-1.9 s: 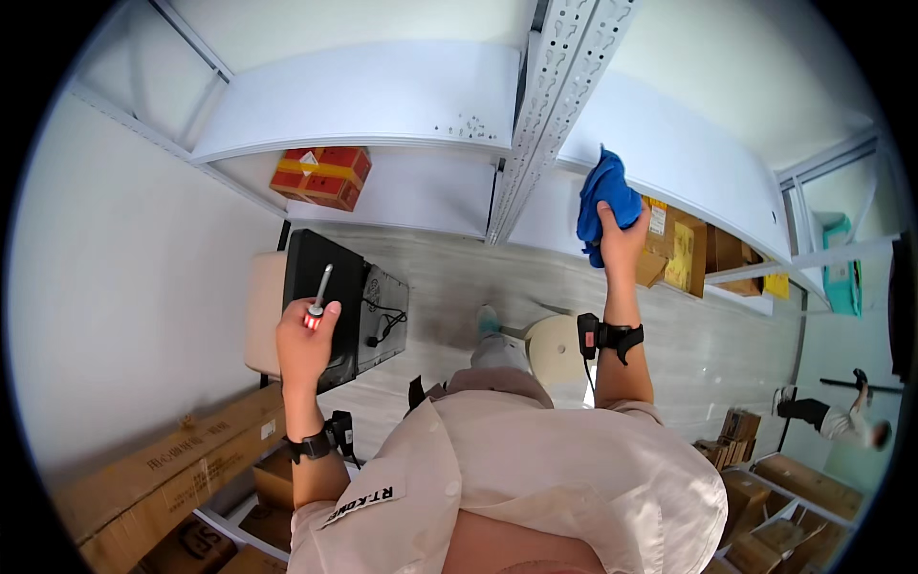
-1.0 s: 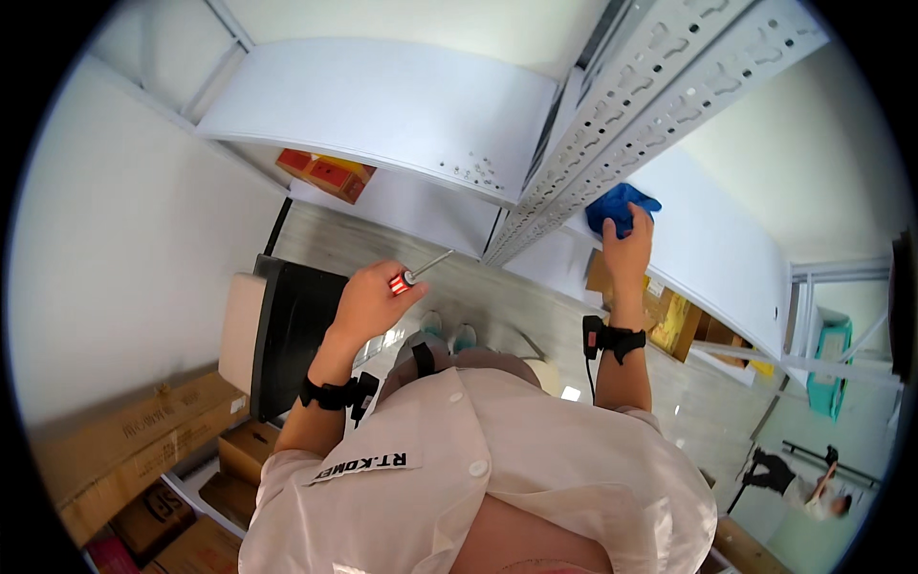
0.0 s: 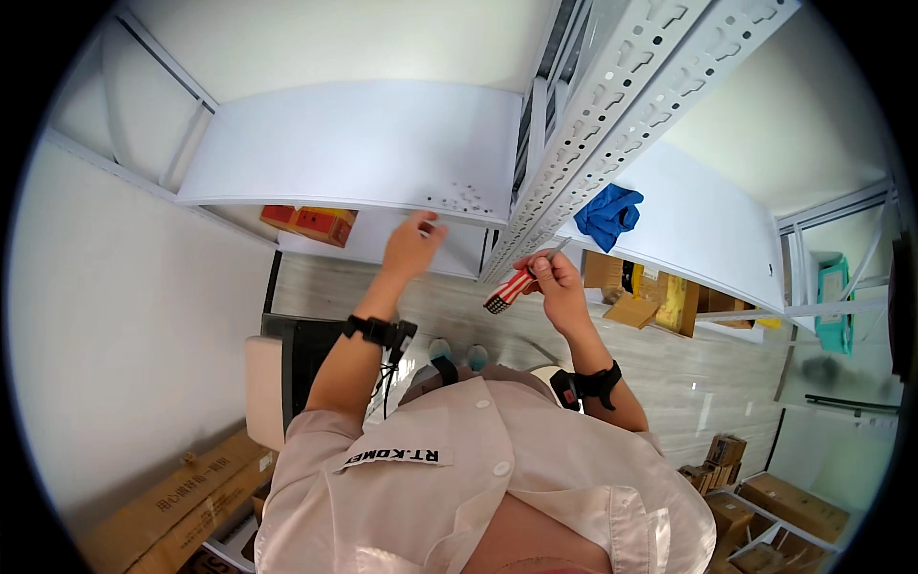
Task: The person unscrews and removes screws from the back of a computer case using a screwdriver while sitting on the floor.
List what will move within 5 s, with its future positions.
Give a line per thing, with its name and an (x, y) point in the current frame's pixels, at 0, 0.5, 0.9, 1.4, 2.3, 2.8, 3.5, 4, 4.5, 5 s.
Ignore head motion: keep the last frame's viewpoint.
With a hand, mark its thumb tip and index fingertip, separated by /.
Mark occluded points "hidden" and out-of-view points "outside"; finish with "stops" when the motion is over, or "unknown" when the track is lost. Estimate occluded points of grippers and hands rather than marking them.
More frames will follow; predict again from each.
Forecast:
screwdriver with stars-and-stripes handle: (518, 284) (581, 303) (584, 301) (523, 276) (427, 337) (385, 443) (368, 527) (374, 541) (375, 542) (387, 521)
small metal screw: hidden (425, 199) (410, 196) (434, 221) (380, 343) (353, 448) (331, 531) (341, 540) (344, 541) (357, 518)
left hand: (443, 231)/(432, 218) (430, 202)/(427, 194) (420, 190)/(416, 188) (428, 227)/(429, 216) (374, 350)/(372, 344) (348, 451)/(344, 448) (329, 534)/(327, 529) (339, 542)/(336, 538) (343, 543)/(340, 539) (354, 520)/(352, 516)
right hand: (537, 258)/(527, 263) (607, 284)/(594, 285) (609, 282)/(596, 284) (516, 242)/(497, 248) (414, 352)/(406, 354) (380, 456)/(390, 447) (358, 536)/(353, 528) (365, 551)/(367, 540) (365, 548)/(379, 542) (378, 530)/(376, 522)

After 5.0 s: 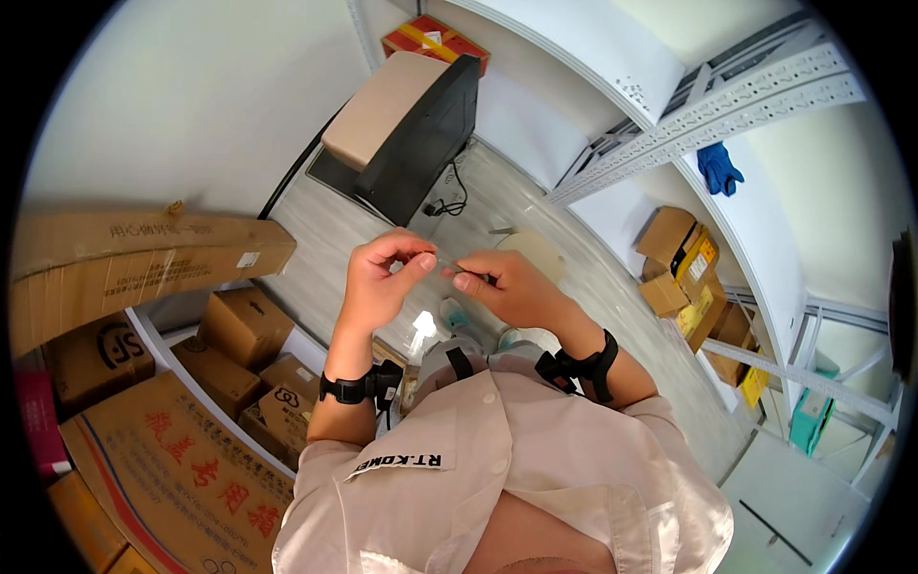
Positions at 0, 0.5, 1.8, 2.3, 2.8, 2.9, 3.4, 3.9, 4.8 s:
screwdriver with stars-and-stripes handle: (478, 276) (465, 276) (402, 257) (491, 172) (525, 123) (529, 138) (507, 217) (520, 256) (511, 183)
small metal screw: (436, 255) (419, 250) (350, 244) (452, 154) (504, 107) (513, 125) (492, 206) (487, 229) (479, 162)
left hand: (430, 258)/(430, 250) (410, 251)/(415, 247) (342, 244)/(349, 240) (441, 154)/(445, 152) (499, 106)/(500, 103) (511, 124)/(509, 121) (490, 206)/(488, 202) (488, 231)/(487, 226) (476, 157)/(482, 162)
right hand: (460, 282)/(452, 277) (442, 281)/(435, 272) (378, 269)/(376, 269) (474, 179)/(457, 181) (516, 125)/(508, 135) (523, 141)/(513, 150) (497, 217)/(493, 226) (501, 245)/(493, 251) (520, 194)/(513, 180)

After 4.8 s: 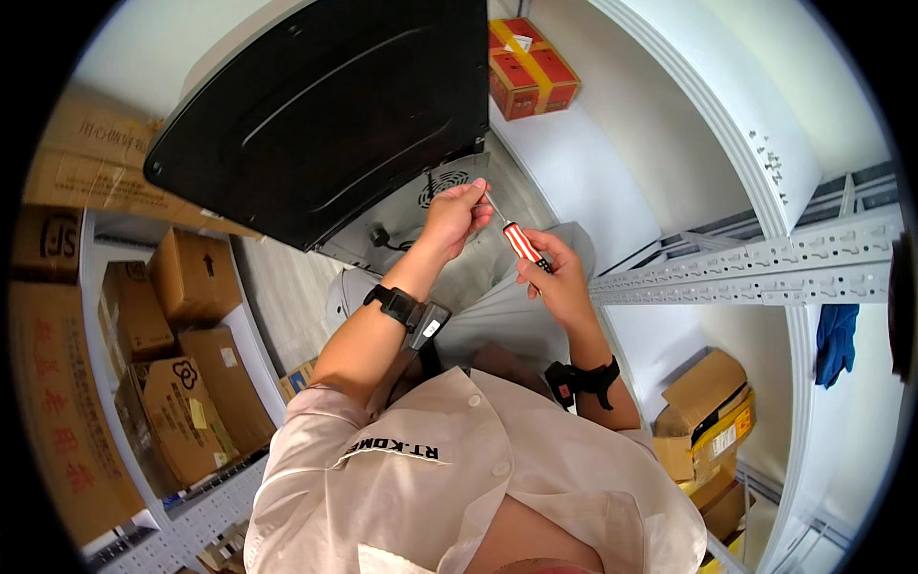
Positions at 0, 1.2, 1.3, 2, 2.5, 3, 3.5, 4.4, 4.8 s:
screwdriver with stars-and-stripes handle: (518, 240) (503, 213) (503, 213) (503, 206) (509, 206) (507, 209) (505, 209) (514, 209) (513, 208)
small metal screw: (482, 188) (472, 169) (471, 169) (474, 164) stops
left hand: (479, 179)/(488, 190) (469, 165)/(478, 171) (469, 166)/(478, 172) (480, 176)/(488, 178) (485, 171)/(485, 182) (484, 175)/(487, 174) stops
right hand: (521, 263)/(521, 235) (515, 232)/(521, 215) (516, 231)/(521, 214) (515, 218)/(513, 215) (522, 229)/(543, 214) (536, 224)/(532, 219) (544, 220)/(530, 220) (546, 222)/(530, 222) (543, 226)/(540, 216)

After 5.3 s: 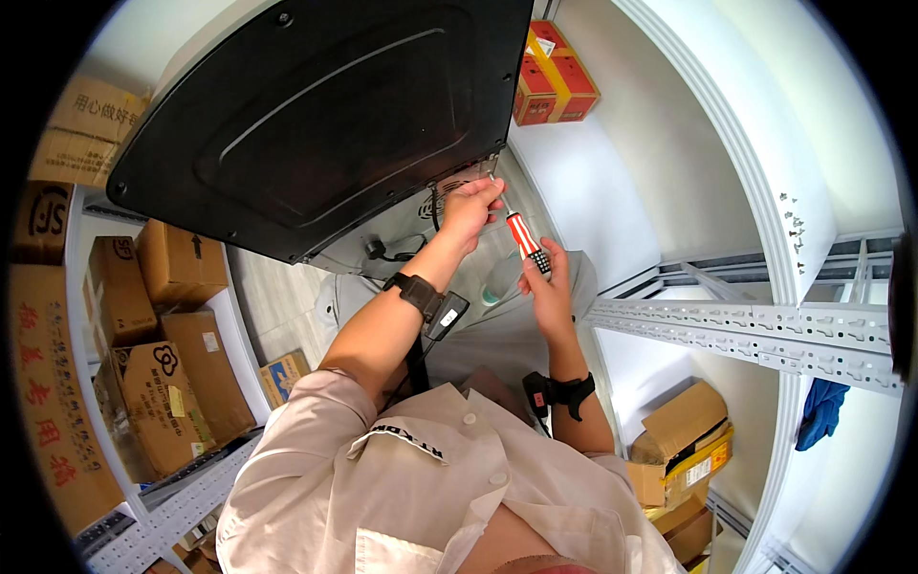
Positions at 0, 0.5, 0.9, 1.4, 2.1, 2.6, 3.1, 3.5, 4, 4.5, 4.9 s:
screwdriver with stars-and-stripes handle: (521, 231) (523, 231) (525, 229) (522, 228) (521, 228) (521, 223) (517, 227) (518, 227) (520, 237) (498, 253) (507, 253)
left hand: (500, 180)/(503, 186) (480, 178)/(497, 180) (481, 178)/(498, 180) (481, 175)/(500, 177) (494, 178)/(498, 177) (495, 175)/(496, 178) (499, 173)/(498, 178) (501, 173)/(504, 176) (489, 195)/(489, 196) (478, 207)/(490, 204) (486, 203)/(492, 207)
right hand: (533, 256)/(538, 240) (529, 265)/(543, 239) (534, 265)/(543, 240) (545, 253)/(544, 242) (550, 248)/(546, 239) (543, 248)/(549, 236) (531, 256)/(546, 240) (546, 251)/(529, 244) (542, 261)/(547, 250) (521, 273)/(501, 268) (518, 275)/(527, 257)

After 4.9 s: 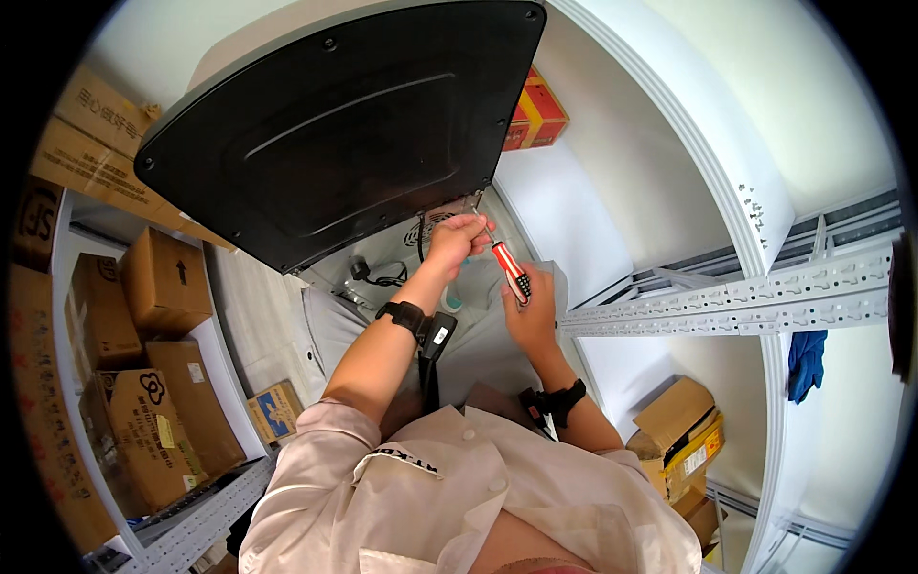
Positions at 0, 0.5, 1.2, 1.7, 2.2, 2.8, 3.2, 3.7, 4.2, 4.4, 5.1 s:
screwdriver with stars-and-stripes handle: (506, 261) (499, 264) (500, 274) (526, 294) (515, 338) (524, 302) (502, 275) (498, 281) (453, 297) (416, 325) (359, 352)
small metal screw: hidden hidden hidden hidden hidden hidden (757, 222) (758, 220) (491, 294) (429, 312) (385, 305)
left hand: (483, 217)/(488, 221) (481, 216)/(485, 214) (484, 226)/(486, 222) (515, 295)/(527, 239) (528, 331)/(534, 302) (540, 316)/(545, 300) (519, 295)/(524, 275) (518, 296)/(524, 277) (467, 296)/(479, 276) (425, 311)/(443, 307) (362, 313)/(376, 319)
right hand: (520, 278)/(525, 263) (518, 275)/(498, 276) (499, 296)/(512, 277) (510, 317)/(518, 291) (501, 369)/(497, 342) (727, 253)/(740, 247) (751, 222)/(758, 222) (758, 222)/(757, 224) (502, 295)/(501, 291) (437, 316)/(433, 310) (384, 319)/(386, 287)

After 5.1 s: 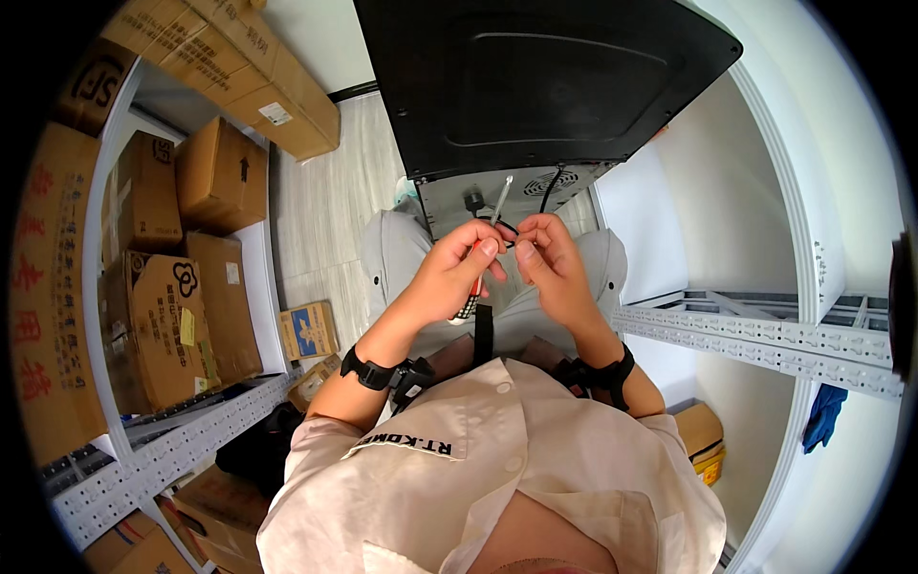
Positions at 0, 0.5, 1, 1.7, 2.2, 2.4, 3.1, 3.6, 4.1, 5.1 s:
screwdriver with stars-and-stripes handle: (476, 280) (516, 275) (513, 282) (517, 277) (506, 263) (498, 258) (451, 268) (460, 262) stops
small metal screw: (514, 241) (487, 220) (450, 192) (448, 188) (434, 189) (436, 188) (433, 204) (440, 201) (443, 194) hidden
left hand: (494, 241)/(502, 252) (520, 262)/(525, 266) (431, 199)/(462, 190) (437, 193)/(468, 187) (425, 192)/(448, 185) (432, 191)/(450, 188) (432, 207)/(442, 205) (438, 200)/(447, 203) (443, 198)/(454, 208) (459, 206)/(468, 208)
right hand: (511, 254)/(517, 224) (497, 290)/(506, 228) (511, 323)/(500, 255) (516, 317)/(504, 253) (516, 293)/(500, 255) (503, 286)/(497, 254) (447, 283)/(445, 270) (458, 275)/(452, 264) (469, 269)/(461, 260) (454, 262)/(439, 257)

